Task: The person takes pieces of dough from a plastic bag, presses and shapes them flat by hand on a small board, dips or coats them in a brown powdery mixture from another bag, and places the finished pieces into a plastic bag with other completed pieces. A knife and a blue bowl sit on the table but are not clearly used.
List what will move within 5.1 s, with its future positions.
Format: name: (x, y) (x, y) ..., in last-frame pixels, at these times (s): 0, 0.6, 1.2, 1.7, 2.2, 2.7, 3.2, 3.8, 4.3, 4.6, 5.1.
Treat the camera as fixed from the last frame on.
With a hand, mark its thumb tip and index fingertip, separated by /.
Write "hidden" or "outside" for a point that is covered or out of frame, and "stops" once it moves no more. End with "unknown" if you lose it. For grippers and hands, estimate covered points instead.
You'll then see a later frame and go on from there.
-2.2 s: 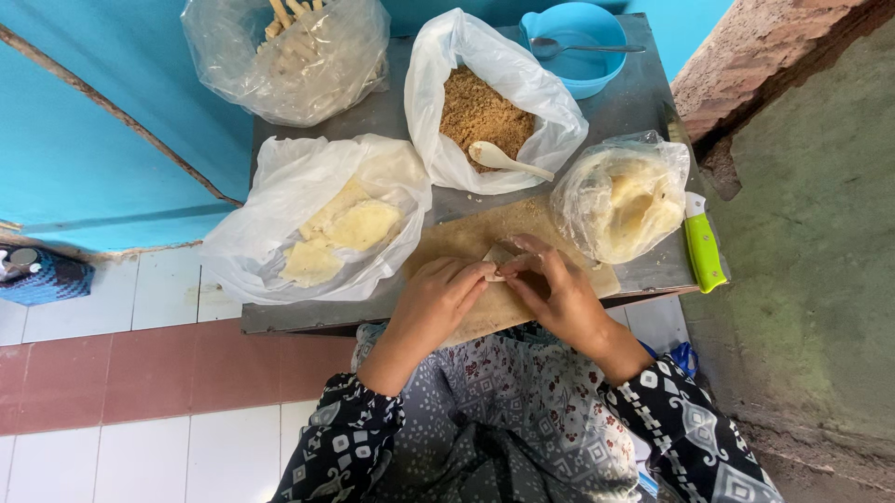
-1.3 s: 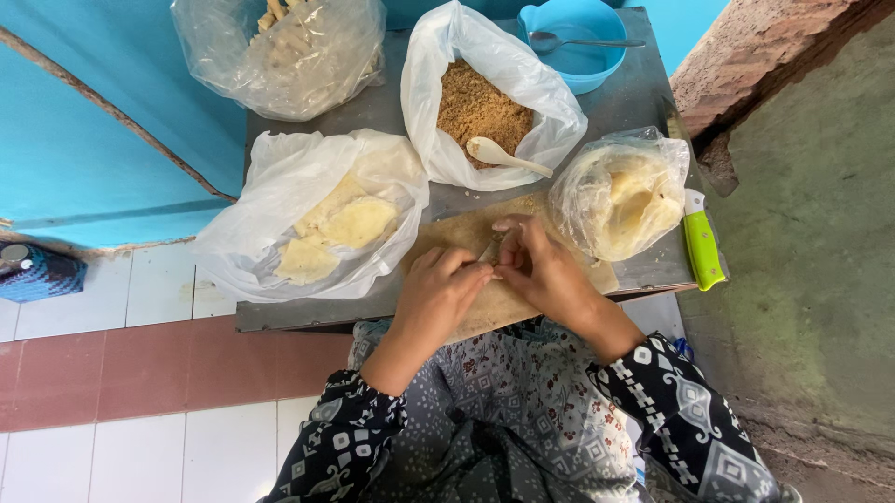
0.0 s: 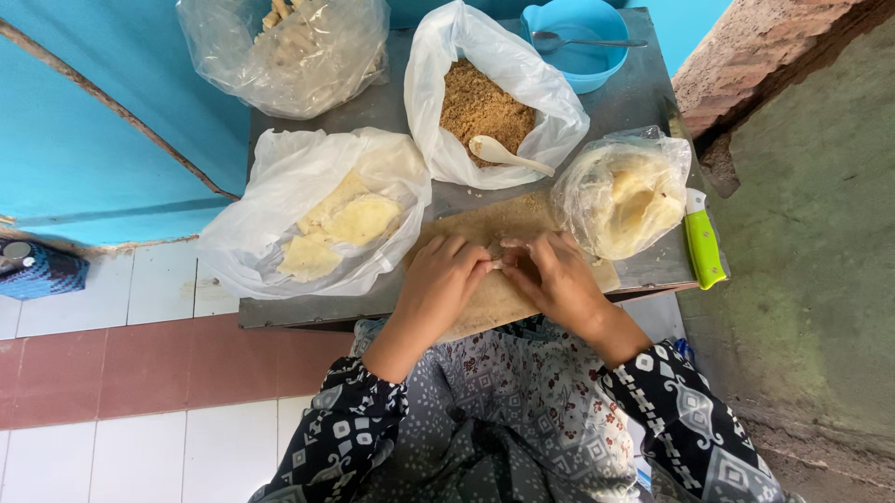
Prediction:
small rolled dough wrapper: (496, 263) (499, 256) (497, 260) (498, 242) (492, 244) (490, 244) (487, 243) (426, 216) hidden hidden hidden
white plastic bag of dough wrappers: (320, 212) (320, 212) (320, 212) (320, 212) (320, 212) (320, 212) (320, 212) (328, 208) (336, 203) (330, 200) (320, 210)
left hand: (487, 268)/(480, 265) (490, 267)/(487, 257) (491, 264)/(486, 255) (491, 260)/(485, 252) (481, 264)/(487, 245) (474, 253)/(475, 208) (383, 210)/(366, 169) (288, 211)/(287, 201) (317, 205)/(313, 182) (299, 212)/(295, 194) (355, 208)/(363, 200)
right hand: (506, 272)/(508, 239) (505, 253)/(511, 220) (500, 256)/(504, 209) (500, 263)/(505, 238) (502, 259)/(500, 229) (513, 258)/(500, 207) (500, 246)/(494, 187) (439, 216)/(439, 127) (322, 20)/outside (354, 222)/(315, 174) (376, 203)/(386, 146)

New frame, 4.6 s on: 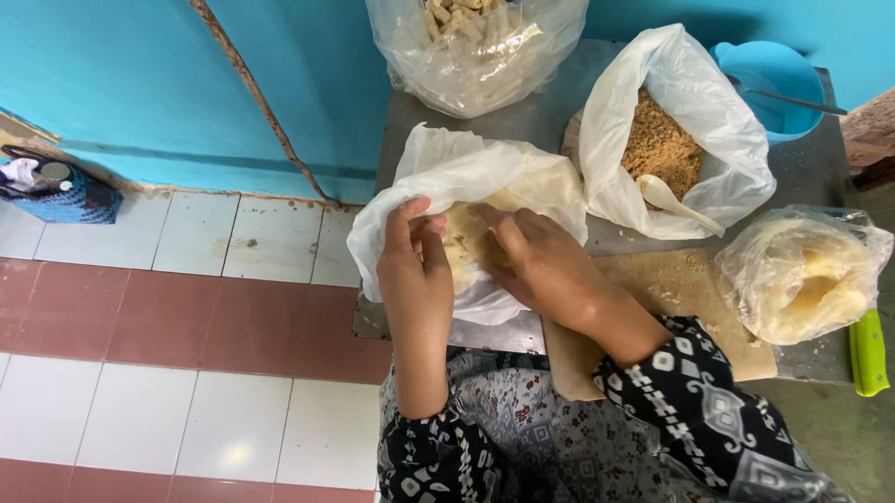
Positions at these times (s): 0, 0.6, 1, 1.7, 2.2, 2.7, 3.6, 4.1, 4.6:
pale thin dough wrapper: hidden (506, 237) (517, 240) (518, 240) (476, 240) (575, 276) (669, 302) (625, 341) (652, 361)
pale dough wrapper scrap: hidden hidden hidden hidden hidden hidden (581, 300) (544, 308) (611, 335)
left hand: (430, 226)/(427, 204) (488, 232)/(491, 221) (501, 240)/(501, 221) (498, 237)/(495, 221) (450, 236)/(444, 213) (539, 261)/(532, 224) (546, 282)/(549, 279) (536, 284)/(532, 276) (628, 336)/(620, 311)
right hand: (493, 250)/(481, 196) (521, 234)/(549, 175) (536, 239)/(570, 184) (538, 238)/(571, 183) (567, 222)/(600, 172) (618, 261)/(630, 202) (712, 313)/(708, 281) (648, 367)/(633, 343) (695, 365)/(693, 344)

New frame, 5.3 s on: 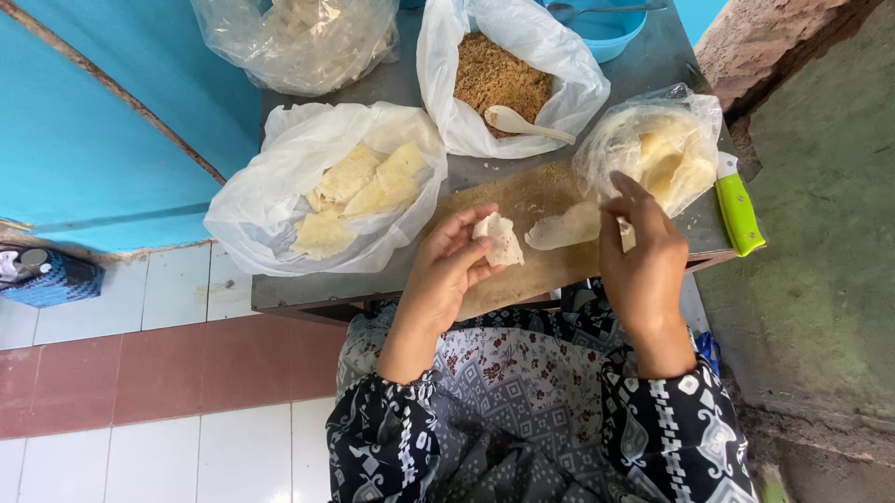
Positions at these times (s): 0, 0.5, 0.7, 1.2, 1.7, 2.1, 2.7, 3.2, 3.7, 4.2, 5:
pale thin dough wrapper: (564, 228) (561, 232) (561, 232) (561, 232) (552, 233) (567, 232) (531, 274) (526, 229) (527, 217) stops
pale dough wrapper scrap: (498, 239) (519, 253) (502, 271) (506, 273) (442, 230) (441, 231) (441, 232) (441, 232) (450, 232) (482, 259) (501, 255)
left hand: (486, 239)/(493, 210) (495, 248)/(497, 236) (487, 249)/(489, 240) (510, 254)/(518, 246) (432, 209)/(442, 213) (490, 208)/(490, 187) (504, 272)/(505, 268) (471, 257)/(458, 246) (440, 238)/(432, 231) (460, 248)/(457, 216) (492, 260)/(472, 208)
right hand: (608, 214)/(618, 176) (555, 254)/(563, 213) (552, 283)/(554, 246) (583, 244)/(573, 204) (567, 261)/(553, 217) (580, 226)/(579, 178) (547, 260)/(561, 192) (560, 234)/(558, 181) (464, 243)/(452, 182) (501, 271)/(488, 211) (509, 255)/(514, 195)

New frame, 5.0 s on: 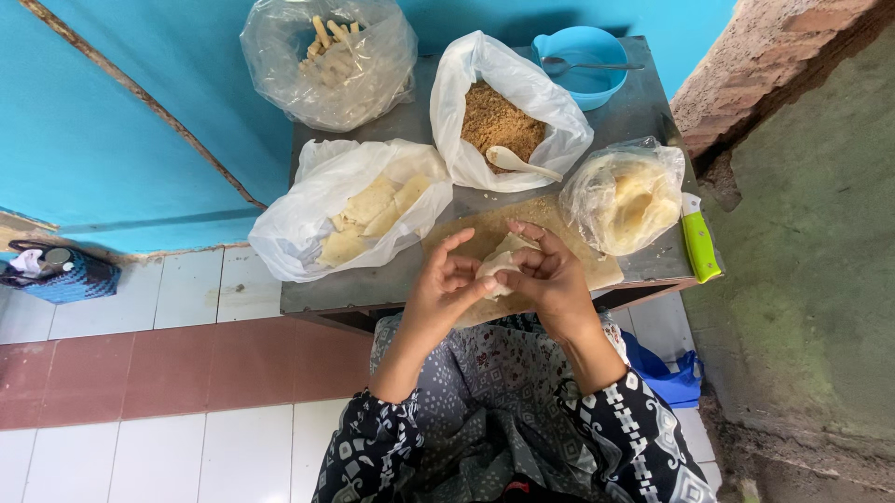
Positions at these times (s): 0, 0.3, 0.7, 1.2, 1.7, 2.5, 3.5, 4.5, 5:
pale dough wrapper scrap: (496, 275) (499, 283) (540, 268) (522, 280) hidden hidden hidden hidden hidden
white plastic spoon: (516, 162) (516, 162) (516, 162) (516, 162) (516, 162) (516, 162) (516, 162) (533, 147) (535, 149)
left hand: (488, 280)/(473, 234) (463, 285)/(464, 257) (396, 224)/(381, 193) (501, 275)/(500, 267) (497, 283)/(498, 264) (533, 317)/(509, 268) (530, 325)/(508, 264) (498, 271)/(491, 257) (499, 273)/(492, 261)
right hand: (503, 277)/(509, 225) (525, 277)/(520, 234) (548, 273)/(549, 223) (530, 279)/(526, 234) (621, 264)/(618, 228) (541, 264)/(518, 225) (596, 300)/(560, 251) (553, 131)/(544, 100) (566, 140)/(573, 110)

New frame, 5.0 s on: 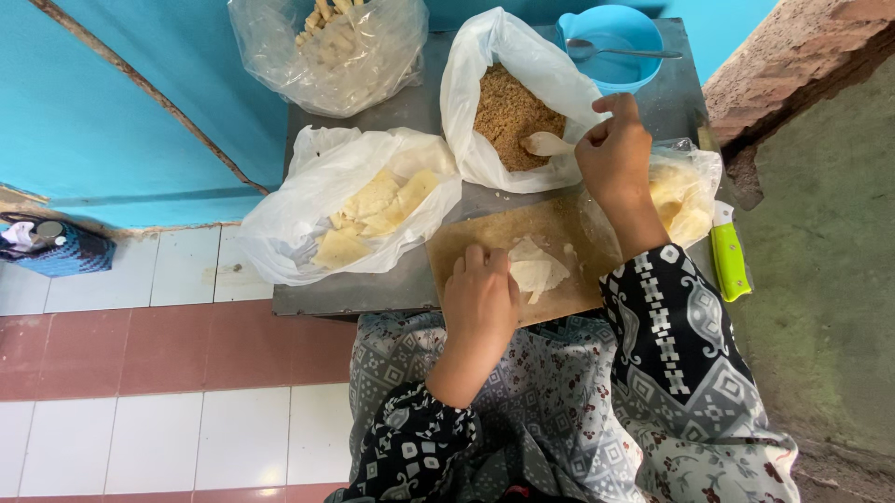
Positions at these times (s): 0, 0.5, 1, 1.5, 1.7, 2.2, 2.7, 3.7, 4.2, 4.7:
white plastic spoon: (554, 144) (558, 140) (566, 145) (570, 149) (570, 194) (553, 271) (553, 269) (547, 159) stops
left hand: (508, 278)/(501, 265) (508, 277)/(506, 256) (500, 271)/(487, 256) (500, 269)/(494, 267) (502, 265)/(495, 262) (506, 268)/(501, 254) (506, 268)/(501, 250) (517, 276)/(516, 268) (521, 276)/(520, 262) (524, 294)/(523, 277)
right hand: (588, 135)/(598, 102) (592, 130)/(605, 99) (600, 139)/(620, 114) (606, 148)/(630, 123) (611, 196)/(635, 170) (584, 274)/(598, 254) (591, 272)/(605, 250) (554, 263)/(564, 210) (539, 267)/(540, 219) (542, 289)/(538, 254)

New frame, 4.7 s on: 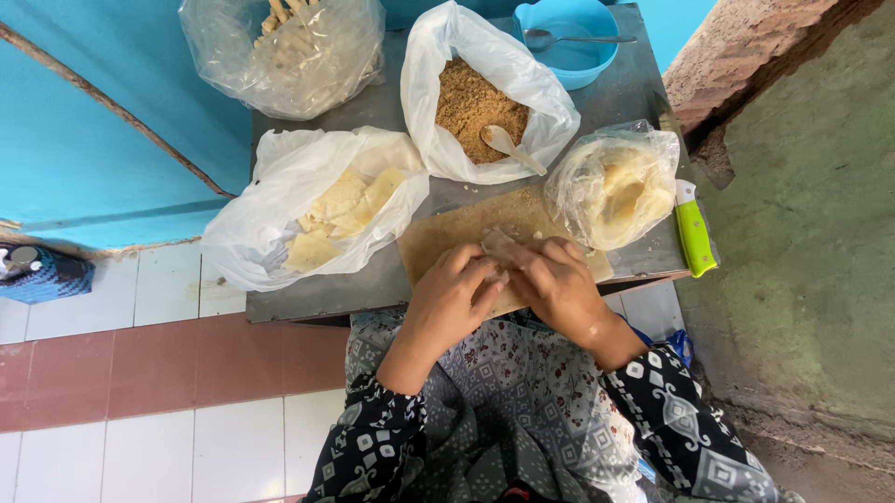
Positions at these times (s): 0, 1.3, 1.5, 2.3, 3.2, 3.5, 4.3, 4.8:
pale thin dough wrapper: (499, 256) (495, 248) (498, 246) (497, 248) hidden hidden (461, 234) hidden
white plastic bag of dough wrappers: (319, 205) (319, 205) (319, 205) (319, 205) (319, 205) (319, 205) (331, 200) (346, 200)
left hand: (497, 283)/(495, 266) (497, 275)/(489, 262) (494, 262)/(489, 255) (491, 248)/(480, 251) (480, 265)/(483, 231) (488, 251)/(482, 209) (270, 206)/(276, 200) (292, 205)/(287, 189)
right hand: (515, 277)/(508, 241) (507, 264)/(508, 233) (508, 252)/(517, 218) (507, 244)/(513, 213) (506, 256)/(501, 216) (505, 253)/(504, 204) (469, 232)/(460, 169) (313, 35)/outside

